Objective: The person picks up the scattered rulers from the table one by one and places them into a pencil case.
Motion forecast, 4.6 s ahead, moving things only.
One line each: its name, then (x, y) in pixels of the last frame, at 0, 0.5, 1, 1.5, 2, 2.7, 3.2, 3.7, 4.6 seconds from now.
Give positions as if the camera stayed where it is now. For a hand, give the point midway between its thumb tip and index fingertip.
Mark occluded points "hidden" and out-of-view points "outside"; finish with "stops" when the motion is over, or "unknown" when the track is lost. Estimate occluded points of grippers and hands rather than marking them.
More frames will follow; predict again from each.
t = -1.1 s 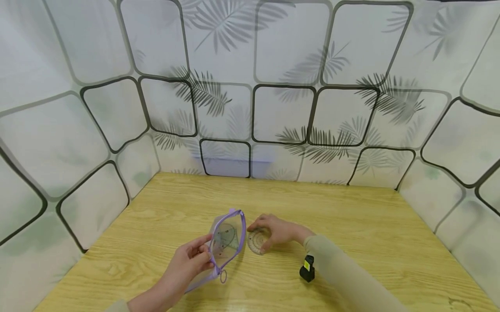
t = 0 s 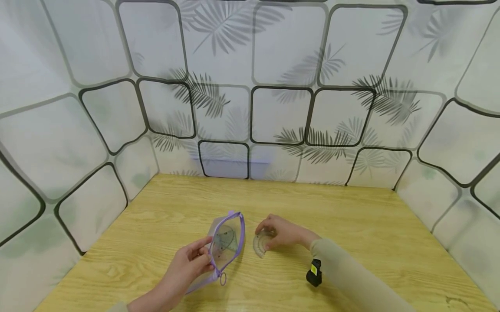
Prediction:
clear plastic protractor: (261, 244) (262, 243) (262, 243) (263, 242) (263, 241) (264, 239) (262, 235) (258, 232) (249, 230)
right hand: (260, 240) (263, 238) (265, 236) (268, 235) (267, 234) (269, 234) (268, 231) (266, 226) (254, 223)

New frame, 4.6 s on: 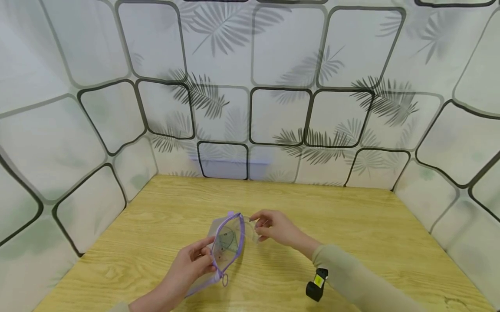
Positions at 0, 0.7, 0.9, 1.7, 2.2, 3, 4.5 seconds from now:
translucent pencil case with purple zipper: (222, 250) (222, 251) (223, 251) (223, 251) (223, 251) (225, 251) (232, 254)
clear plastic protractor: (248, 231) (238, 232) (236, 233) (227, 236) hidden hidden hidden
left hand: (214, 247) (215, 247) (215, 247) (215, 246) (215, 247) (223, 249) (246, 261)
right hand: (254, 224) (246, 225) (245, 226) (236, 230) (237, 230) (247, 227) (274, 233)

